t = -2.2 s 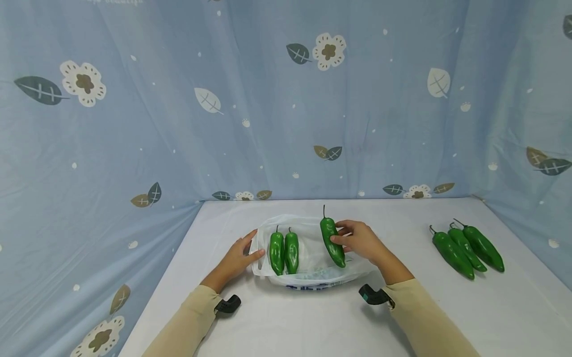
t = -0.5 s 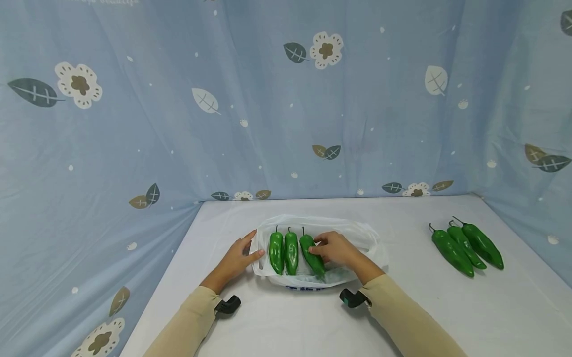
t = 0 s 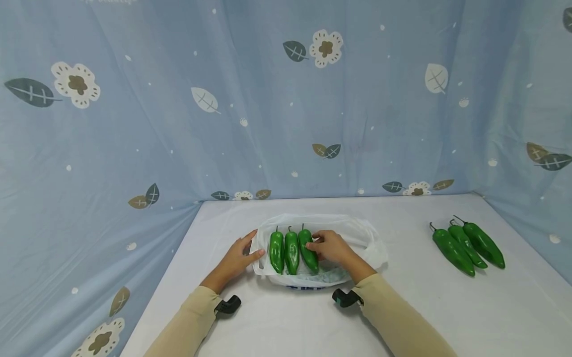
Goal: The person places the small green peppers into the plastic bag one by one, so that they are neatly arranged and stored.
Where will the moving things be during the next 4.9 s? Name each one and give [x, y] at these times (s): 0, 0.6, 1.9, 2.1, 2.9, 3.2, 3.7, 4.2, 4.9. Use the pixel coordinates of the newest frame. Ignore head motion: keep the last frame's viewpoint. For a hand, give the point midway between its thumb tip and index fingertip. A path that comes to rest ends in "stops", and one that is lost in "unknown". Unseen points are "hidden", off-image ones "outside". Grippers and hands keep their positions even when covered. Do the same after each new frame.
right hand: [306, 243] [305, 244] [306, 246] [308, 245] [310, 244] [316, 243] [330, 242] [344, 238] [374, 237]

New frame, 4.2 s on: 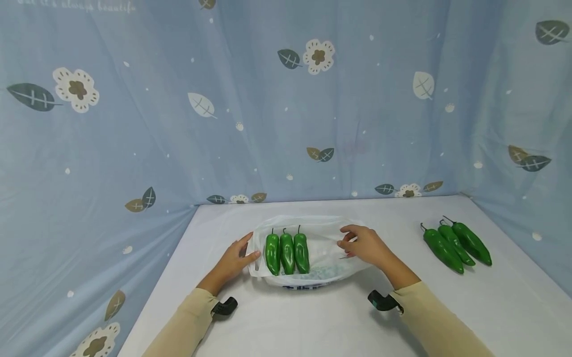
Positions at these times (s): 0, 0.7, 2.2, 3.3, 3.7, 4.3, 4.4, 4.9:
small green pepper: [443, 250] [443, 250] [443, 250] [443, 250] [441, 249] [434, 249] stops
right hand: [338, 238] [367, 237] [420, 240] [448, 237] [446, 239] [438, 240] [437, 240] [433, 242]

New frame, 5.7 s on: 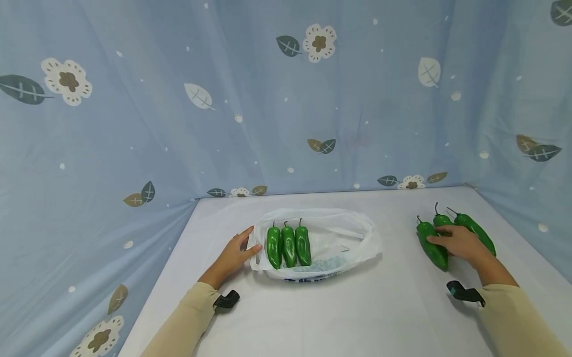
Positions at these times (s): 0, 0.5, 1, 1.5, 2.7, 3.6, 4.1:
small green pepper: [432, 245] [425, 243] [418, 238] [408, 234] [386, 232] [394, 230] [387, 226]
right hand: [436, 235] [429, 233] [422, 229] [411, 226] [391, 227] [397, 225] [389, 218]

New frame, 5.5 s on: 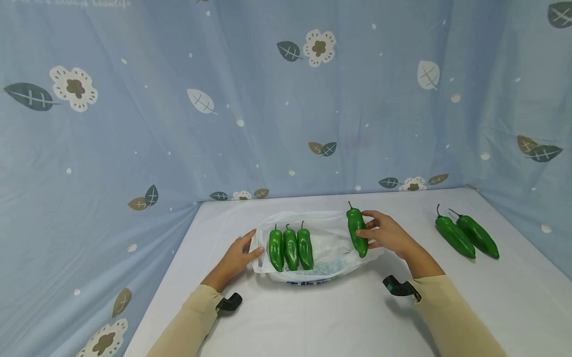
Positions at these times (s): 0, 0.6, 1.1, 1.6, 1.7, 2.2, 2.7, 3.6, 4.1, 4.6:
small green pepper: [357, 232] [347, 242] [336, 249] [329, 249] [327, 248] [325, 251] [323, 245] [317, 244] [318, 253] [317, 248]
right hand: [358, 223] [346, 233] [334, 242] [327, 241] [325, 241] [322, 243] [321, 236] [317, 237] [316, 247] [317, 241]

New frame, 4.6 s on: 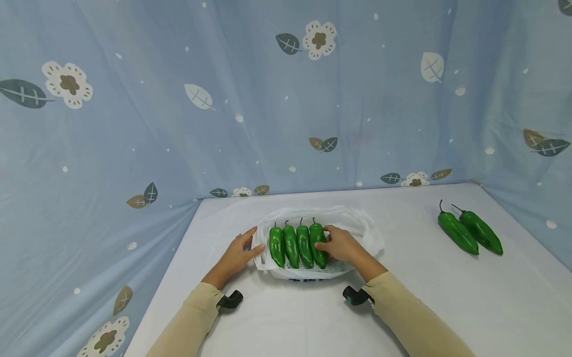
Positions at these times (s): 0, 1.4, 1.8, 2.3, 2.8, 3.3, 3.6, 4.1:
right hand: [318, 238] [331, 239] [342, 237] [352, 235] [372, 231] [396, 232] [409, 232] [429, 227]

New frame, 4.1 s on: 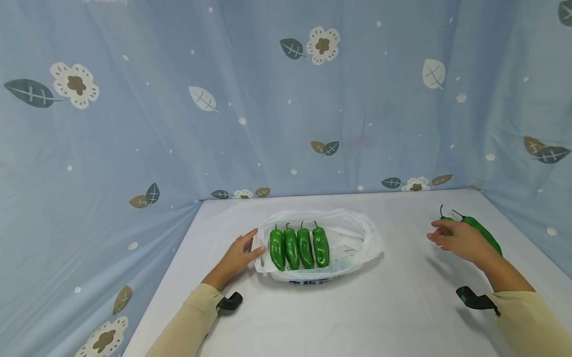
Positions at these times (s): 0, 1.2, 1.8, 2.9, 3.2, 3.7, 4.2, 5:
small green pepper: [449, 223] [457, 237] [459, 234] [448, 236] [446, 238] [446, 239] [441, 239] [427, 232]
right hand: [430, 232] [464, 226] [464, 229] [449, 234] [451, 232] [451, 232] [444, 230] [428, 224]

